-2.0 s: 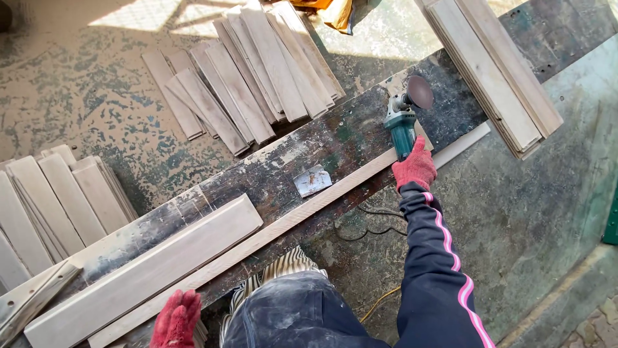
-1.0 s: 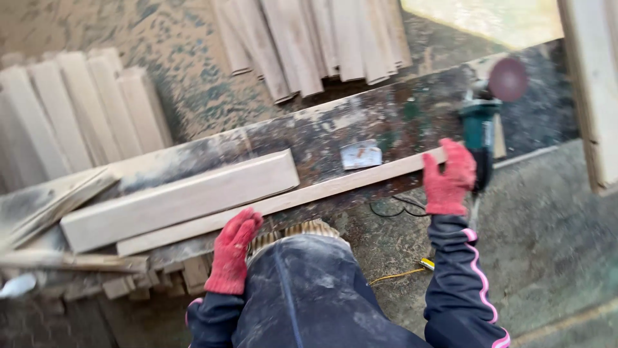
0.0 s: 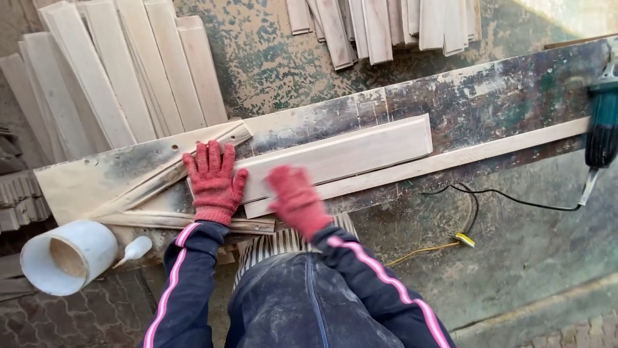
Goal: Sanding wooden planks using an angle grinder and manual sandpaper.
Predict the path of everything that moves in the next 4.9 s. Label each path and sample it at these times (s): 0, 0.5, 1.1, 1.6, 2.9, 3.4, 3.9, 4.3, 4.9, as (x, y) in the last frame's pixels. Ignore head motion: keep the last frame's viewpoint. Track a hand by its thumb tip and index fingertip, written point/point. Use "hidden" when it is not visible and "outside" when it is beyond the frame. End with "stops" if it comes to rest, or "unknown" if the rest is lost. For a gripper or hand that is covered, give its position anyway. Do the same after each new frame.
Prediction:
small piece of sandpaper: hidden hidden (405, 145) hidden hidden hidden hidden (271, 171) hidden
right hand: (269, 203)/(269, 170) (322, 189)/(325, 166) (393, 153)/(409, 135) (381, 140)/(401, 121) (292, 188)/(288, 159) (298, 182)/(300, 152) (305, 178)/(308, 149) (260, 205)/(262, 172) (303, 192)/(301, 163)

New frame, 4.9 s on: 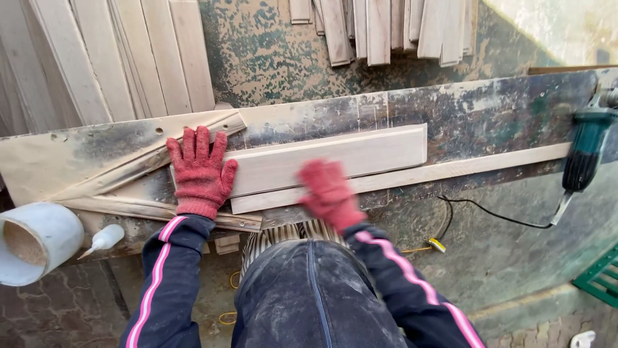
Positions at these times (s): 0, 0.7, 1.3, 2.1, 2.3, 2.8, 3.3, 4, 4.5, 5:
small piece of sandpaper: hidden hidden (301, 171) (330, 168) (362, 161) (345, 155) (306, 156) (414, 139) (401, 166) (418, 158)
right hand: (296, 200)/(297, 169) (331, 187)/(341, 162) (274, 212)/(273, 184) (293, 197)/(299, 168) (327, 185)/(332, 158) (316, 180)/(327, 149) (278, 200)/(282, 166) (373, 154)/(391, 132) (368, 184)/(381, 160) (380, 170)/(398, 153)

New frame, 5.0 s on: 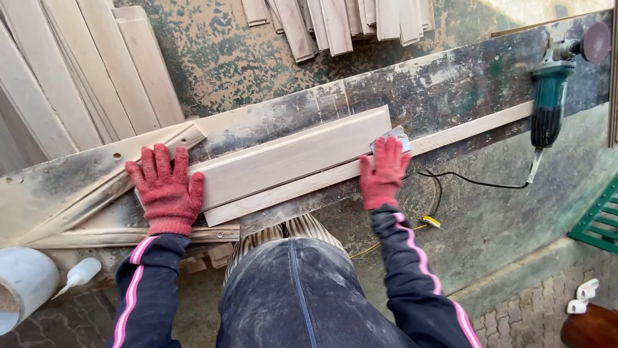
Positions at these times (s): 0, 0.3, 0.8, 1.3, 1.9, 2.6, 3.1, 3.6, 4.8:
small piece of sandpaper: (391, 142) (347, 152) (359, 140) (377, 138) (375, 142) (302, 153) (308, 139) (313, 148) (344, 149)
right hand: (356, 159)/(371, 140) (322, 179)/(331, 153) (329, 164)/(344, 139) (341, 158)/(358, 135) (336, 163)/(361, 141) (282, 188)/(289, 158) (291, 175)/(297, 147) (298, 186)/(301, 160) (317, 181)/(330, 159)

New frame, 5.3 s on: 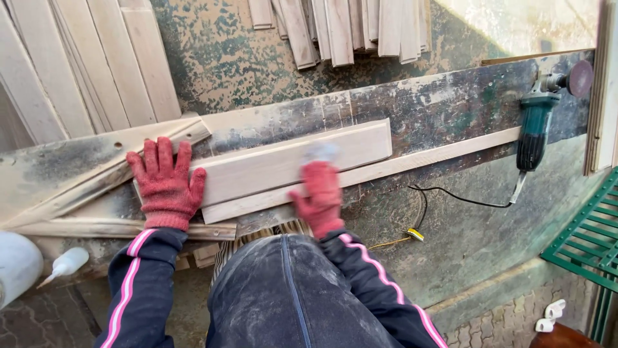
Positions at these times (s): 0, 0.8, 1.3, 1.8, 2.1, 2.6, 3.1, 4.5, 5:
small piece of sandpaper: (321, 154) (311, 157) (328, 176) (160, 208) (291, 201) (254, 216) (151, 206) (301, 146) (324, 164)
wide pale wooden plank: (270, 165) (270, 165) (270, 165) (270, 165) (270, 165) (270, 165) (270, 165) (278, 146) (277, 151)
left hand: (205, 172)/(187, 145) (202, 169)/(180, 145) (164, 196)/(136, 189) (145, 213)/(117, 209) (144, 212)/(118, 208) (138, 217)/(115, 210) (138, 215)/(115, 212) (188, 190)/(164, 179) (163, 175)/(140, 177)
right hand: (293, 191)/(307, 167) (299, 195)/(299, 174) (328, 203)/(320, 176) (185, 241)/(164, 207) (294, 225)/(281, 201) (259, 238)/(242, 212) (170, 238)/(153, 202) (282, 169)/(289, 142) (308, 185)/(315, 160)

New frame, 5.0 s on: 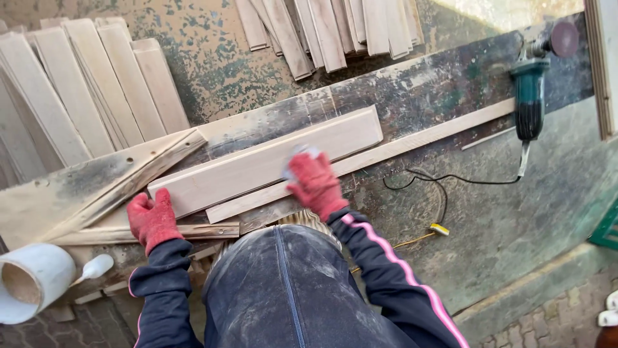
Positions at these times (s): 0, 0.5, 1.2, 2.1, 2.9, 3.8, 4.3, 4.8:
small piece of sandpaper: (301, 160) (378, 140) hidden (216, 203) (178, 190) (182, 222) (180, 180) (305, 154)
wide pale wooden plank: (271, 161) (302, 147) (326, 150) (313, 151) stops
left hand: (165, 190)/(147, 194) (199, 172)/(189, 185) (173, 145)/(225, 124) (150, 147)/(193, 162) (146, 159)/(188, 160) (152, 150)/(208, 126) (153, 154)/(207, 137) (145, 156)/(207, 131)
right hand: (288, 182)/(293, 158) (356, 150)/(373, 133) (237, 227)/(249, 177) (201, 265)/(206, 210) (162, 253)/(166, 192) (166, 300)/(167, 235) (160, 266)/(164, 203) (285, 168)/(299, 149)

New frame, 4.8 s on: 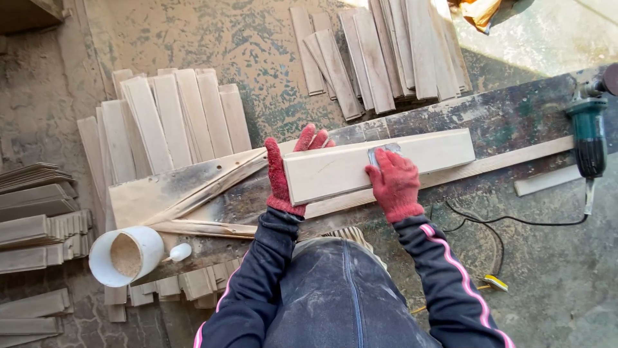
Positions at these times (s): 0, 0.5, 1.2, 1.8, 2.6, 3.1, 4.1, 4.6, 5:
small piece of sandpaper: (383, 155) (381, 152) (301, 167) (315, 171) (333, 176) (356, 166) (393, 167) (410, 167) (464, 153)
wide pale wooden plank: (383, 162) (388, 163) (388, 161) (383, 163) (392, 158) (381, 165) (357, 186) (362, 188) (341, 191)
left hand: (267, 143)/(311, 129) (272, 146)/(315, 132) (274, 143)/(313, 128) (273, 145)/(310, 129) (289, 142)/(304, 151) (278, 144)/(305, 141) (283, 204)/(268, 197) (291, 216)/(275, 211) (260, 210)/(248, 208)
right hand: (365, 166)/(377, 151) (375, 156)/(380, 147) (291, 191)/(291, 172) (354, 159)/(356, 148) (313, 211)/(315, 188) (347, 191)/(347, 167) (393, 196)/(392, 169) (406, 201)/(395, 167) (464, 160)/(466, 147)

